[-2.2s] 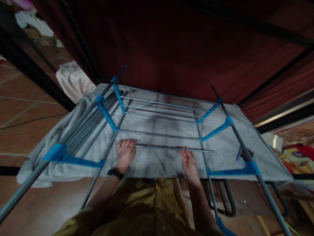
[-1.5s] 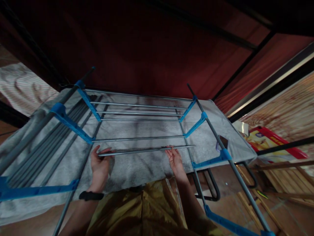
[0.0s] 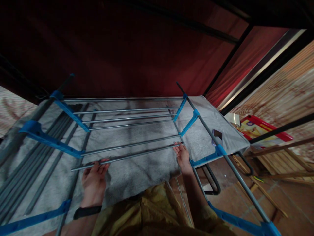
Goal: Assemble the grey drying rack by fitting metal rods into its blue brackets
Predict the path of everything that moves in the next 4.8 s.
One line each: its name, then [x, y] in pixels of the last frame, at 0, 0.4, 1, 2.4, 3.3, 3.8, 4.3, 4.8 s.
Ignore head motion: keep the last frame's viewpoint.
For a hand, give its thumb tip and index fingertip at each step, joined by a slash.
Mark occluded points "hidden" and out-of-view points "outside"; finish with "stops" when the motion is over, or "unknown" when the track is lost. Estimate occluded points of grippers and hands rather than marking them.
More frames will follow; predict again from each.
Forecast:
right hand: [180, 144]/[180, 145] [180, 143]/[180, 145] [177, 143]/[178, 144] [176, 144]/[179, 146] [177, 145]/[179, 146] [176, 146]/[178, 146] [177, 147]/[178, 147] [173, 148]/[174, 147]

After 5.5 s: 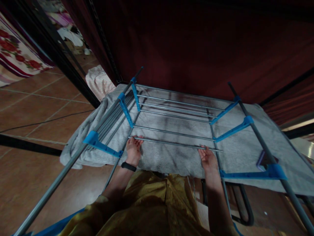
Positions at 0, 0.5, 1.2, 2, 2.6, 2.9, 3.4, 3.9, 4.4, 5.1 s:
left hand: [133, 137]/[136, 137] [135, 137]/[137, 137] [147, 139]/[145, 139] [154, 140]/[150, 142] [156, 141]/[153, 143] [158, 141]/[153, 144] [162, 144]/[160, 145] [166, 147]/[169, 145] [162, 146]/[165, 144] [161, 147]/[164, 145]
right hand: [205, 148]/[207, 149] [204, 149]/[205, 148] [200, 147]/[201, 148] [191, 148]/[192, 147] [187, 147]/[189, 146] [186, 147]/[188, 146] [187, 145]/[189, 147] [188, 145]/[190, 148] [189, 145]/[190, 148] [204, 146]/[203, 145]

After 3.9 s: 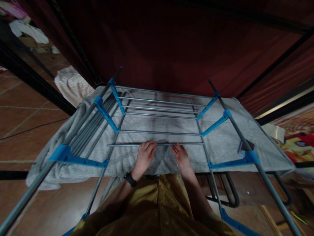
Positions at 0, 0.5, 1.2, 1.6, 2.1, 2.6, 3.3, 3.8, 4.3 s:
left hand: [155, 149]/[158, 146] [151, 148]/[154, 146] [150, 149]/[153, 147] [152, 150]/[152, 148] [153, 151]/[153, 151] [151, 150]/[151, 149] [149, 151]/[152, 148] [141, 148]/[144, 147] [143, 149]/[145, 146]
right hand: [177, 144]/[179, 146] [178, 144]/[179, 146] [192, 142]/[191, 141] [199, 143]/[195, 142] [201, 143]/[197, 143] [201, 142]/[197, 144] [193, 144]/[193, 143] [197, 144]/[197, 144] [189, 145]/[191, 144]

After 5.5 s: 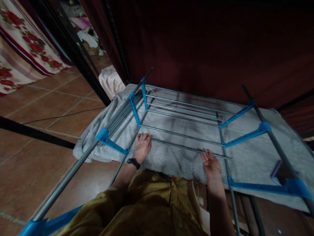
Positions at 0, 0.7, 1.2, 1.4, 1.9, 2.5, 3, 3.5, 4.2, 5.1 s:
left hand: [150, 141]/[153, 139] [147, 141]/[149, 136] [146, 139]/[146, 134] [146, 139]/[146, 134] [144, 138]/[144, 134] [144, 136]/[142, 132] [145, 134]/[140, 133] [143, 134]/[141, 136] [150, 136]/[149, 135] [150, 137]/[149, 137]
right hand: [208, 153]/[210, 153] [208, 154]/[210, 154] [207, 154]/[209, 154] [207, 154]/[209, 154] [207, 153]/[209, 154] [208, 151]/[210, 154] [208, 151]/[209, 154] [218, 151]/[218, 152] [223, 151]/[223, 152] [218, 156]/[219, 156]

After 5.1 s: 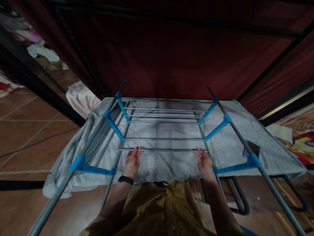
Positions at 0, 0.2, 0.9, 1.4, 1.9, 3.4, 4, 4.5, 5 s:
grey metal rod: [161, 150] [162, 149] [166, 150] [169, 148] [162, 147] [160, 148] [168, 150] stops
left hand: [137, 149]/[136, 150] [137, 149]/[136, 149] [142, 149]/[139, 152] [145, 146]/[144, 146] [145, 147]/[142, 149] [139, 148]/[139, 147] [134, 148]/[133, 149] [133, 149]/[131, 149] [130, 147]/[129, 148]
right hand: [202, 151]/[203, 151] [202, 152]/[203, 151] [198, 152]/[199, 152] [193, 150]/[195, 150] [188, 148]/[190, 148] [206, 149]/[206, 149] [206, 151]/[206, 150] [201, 150]/[201, 149] [202, 149]/[201, 149]

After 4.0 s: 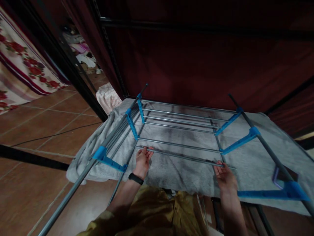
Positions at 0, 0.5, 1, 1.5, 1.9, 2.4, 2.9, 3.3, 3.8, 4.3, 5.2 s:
grey metal rod: [180, 156] [180, 157] [178, 156] [176, 155] [173, 154] [172, 153] [176, 154] [174, 147] [167, 138] [201, 125] [170, 151]
left hand: [147, 148]/[146, 149] [145, 149]/[144, 148] [142, 147]/[142, 147] [150, 148]/[149, 149] [161, 153]/[158, 151] [168, 154]/[166, 151] [175, 153]/[173, 152] [181, 149]/[177, 146] [186, 145]/[183, 135] [180, 139]/[185, 132] [166, 155]/[175, 151]
right hand: [223, 166]/[224, 165] [217, 163]/[217, 162] [219, 163]/[217, 162] [213, 160]/[211, 160] [203, 158]/[205, 158] [200, 159]/[202, 158] [205, 161]/[207, 161] [204, 157]/[205, 157] [195, 154]/[193, 153] [201, 157]/[201, 155] [210, 160]/[211, 159]

